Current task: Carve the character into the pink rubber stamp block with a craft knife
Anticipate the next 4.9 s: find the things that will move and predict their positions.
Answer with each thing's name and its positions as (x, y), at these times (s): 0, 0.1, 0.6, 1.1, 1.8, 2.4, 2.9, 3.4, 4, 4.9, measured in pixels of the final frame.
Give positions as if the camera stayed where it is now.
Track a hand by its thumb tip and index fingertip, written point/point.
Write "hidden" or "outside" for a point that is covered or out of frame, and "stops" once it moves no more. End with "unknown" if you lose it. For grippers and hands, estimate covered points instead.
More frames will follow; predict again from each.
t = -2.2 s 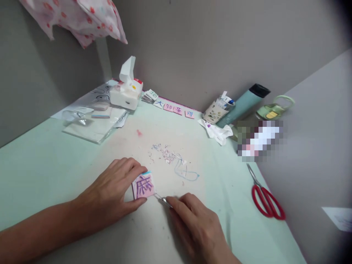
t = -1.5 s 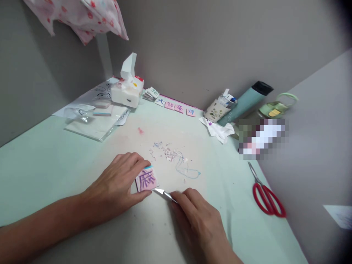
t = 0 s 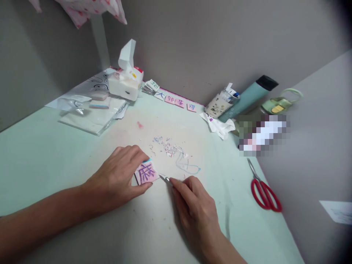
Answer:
silver craft knife: (176, 188) (174, 190) (175, 185) (173, 190) (174, 190) (174, 184) (173, 184) stops
left hand: (148, 177)/(148, 165) (147, 176)/(148, 165) (147, 176)/(149, 164) (146, 176)/(151, 163) (146, 178)/(157, 164) (146, 178)/(155, 163) (145, 177)/(153, 158) (145, 177)/(151, 159) stops

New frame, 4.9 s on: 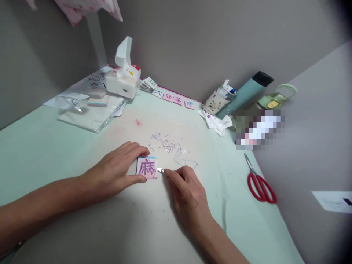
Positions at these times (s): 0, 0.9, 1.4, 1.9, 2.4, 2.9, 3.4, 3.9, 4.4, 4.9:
pink rubber stamp block with purple 麻 character: (147, 168) (147, 173) (151, 181) (151, 175) (158, 177) (155, 177) (157, 181) (145, 171) stops
silver craft knife: (171, 175) (181, 170) (173, 182) (196, 168) (188, 191) (186, 190) (182, 187) (182, 179) (173, 185) (172, 185)
left hand: (146, 173)/(149, 157) (144, 179)/(148, 156) (150, 187)/(160, 171) (150, 192)/(150, 160) (157, 186)/(158, 166) (154, 187)/(153, 161) (154, 190)/(161, 171) (144, 176)/(149, 162) (145, 178)/(149, 160) (146, 178)/(149, 161)
right hand: (179, 178)/(164, 174) (181, 165)/(175, 164) (164, 182)/(175, 192) (182, 166)/(179, 165) (165, 191)/(165, 169) (166, 190)/(161, 168) (162, 194)/(166, 187) (182, 178)/(170, 170) (177, 186)/(166, 184) (176, 185)/(164, 184)

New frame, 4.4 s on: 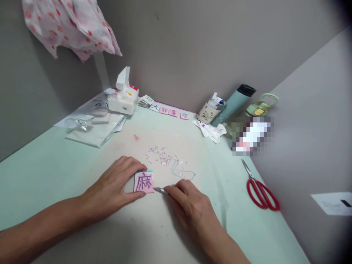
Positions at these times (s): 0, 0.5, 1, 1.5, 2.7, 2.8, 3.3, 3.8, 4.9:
silver craft knife: (171, 194) (170, 195) (169, 193) (169, 193) (174, 189) (175, 190) (166, 202) (165, 200) (161, 201)
right hand: (175, 195)/(164, 194) (174, 194)/(162, 194) (176, 196)/(162, 194) (177, 195)/(164, 196) (175, 189)/(167, 187) (177, 191)/(167, 186) (171, 200)/(162, 199) (174, 202)/(161, 194) (168, 212)/(154, 197)

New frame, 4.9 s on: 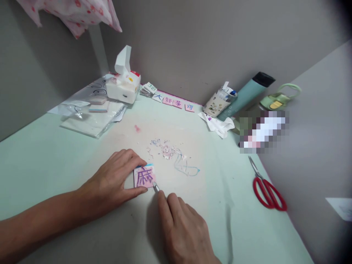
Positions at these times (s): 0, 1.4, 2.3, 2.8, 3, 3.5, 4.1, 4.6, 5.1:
silver craft knife: (162, 197) (167, 197) (169, 197) (167, 195) (167, 194) (167, 194) (168, 190) stops
right hand: (169, 210)/(155, 193) (168, 198)/(163, 201) (171, 195)/(162, 197) (169, 196)/(160, 182) (171, 197)/(160, 184) (172, 198)/(161, 183) (173, 192)/(162, 181) stops

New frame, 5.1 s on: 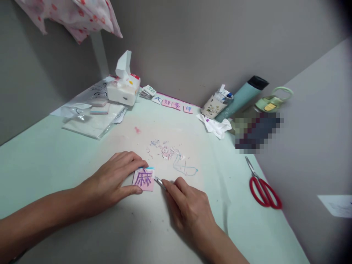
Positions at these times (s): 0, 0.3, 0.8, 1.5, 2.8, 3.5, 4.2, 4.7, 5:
pink rubber stamp block with purple 麻 character: (144, 179) (143, 179) (143, 179) (143, 179) (143, 178) (143, 178) (144, 182) (146, 187) (146, 186)
silver craft knife: (167, 189) (169, 187) (167, 190) (166, 191) (164, 188) (165, 186) (165, 179) (179, 178) (175, 183)
left hand: (140, 183)/(147, 169) (140, 183)/(148, 169) (139, 183)/(148, 169) (140, 184)/(147, 168) (141, 184)/(144, 167) (141, 184)/(143, 169) (139, 185)/(144, 173) (143, 192)/(148, 176) (143, 191)/(147, 176)
right hand: (173, 191)/(161, 179) (174, 188)/(163, 182) (174, 192)/(162, 179) (173, 195)/(162, 181) (174, 194)/(162, 180) (173, 191)/(161, 177) (175, 185)/(164, 172) (179, 177)/(171, 171) (165, 184)/(168, 190)

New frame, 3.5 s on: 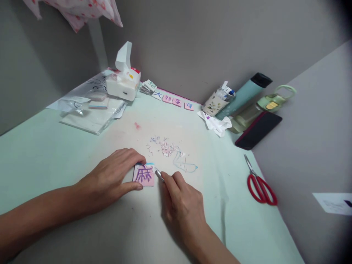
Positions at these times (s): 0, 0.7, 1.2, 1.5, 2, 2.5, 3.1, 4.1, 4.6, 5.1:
pink rubber stamp block with purple 麻 character: (144, 175) (145, 178) (147, 184) (147, 182) (151, 186) (148, 183) (145, 176) stops
silver craft knife: (166, 183) (165, 176) (179, 175) (176, 180) (172, 181) (196, 172) (174, 180) (193, 187) (198, 181) (189, 196)
left hand: (142, 180)/(144, 166) (140, 182)/(144, 170) (144, 188)/(149, 173) (143, 188)/(148, 173) (148, 189)/(153, 182) (143, 188)/(146, 175) (139, 181)/(146, 162) (141, 180)/(151, 163) stops
right hand: (173, 188)/(161, 174) (176, 182)/(165, 169) (180, 174)/(172, 169) (165, 181)/(168, 187) (166, 184)/(176, 194) (187, 166)/(196, 181) (180, 183)/(169, 180) (190, 175)/(182, 172) (178, 180)/(172, 178) (166, 184)/(165, 189)

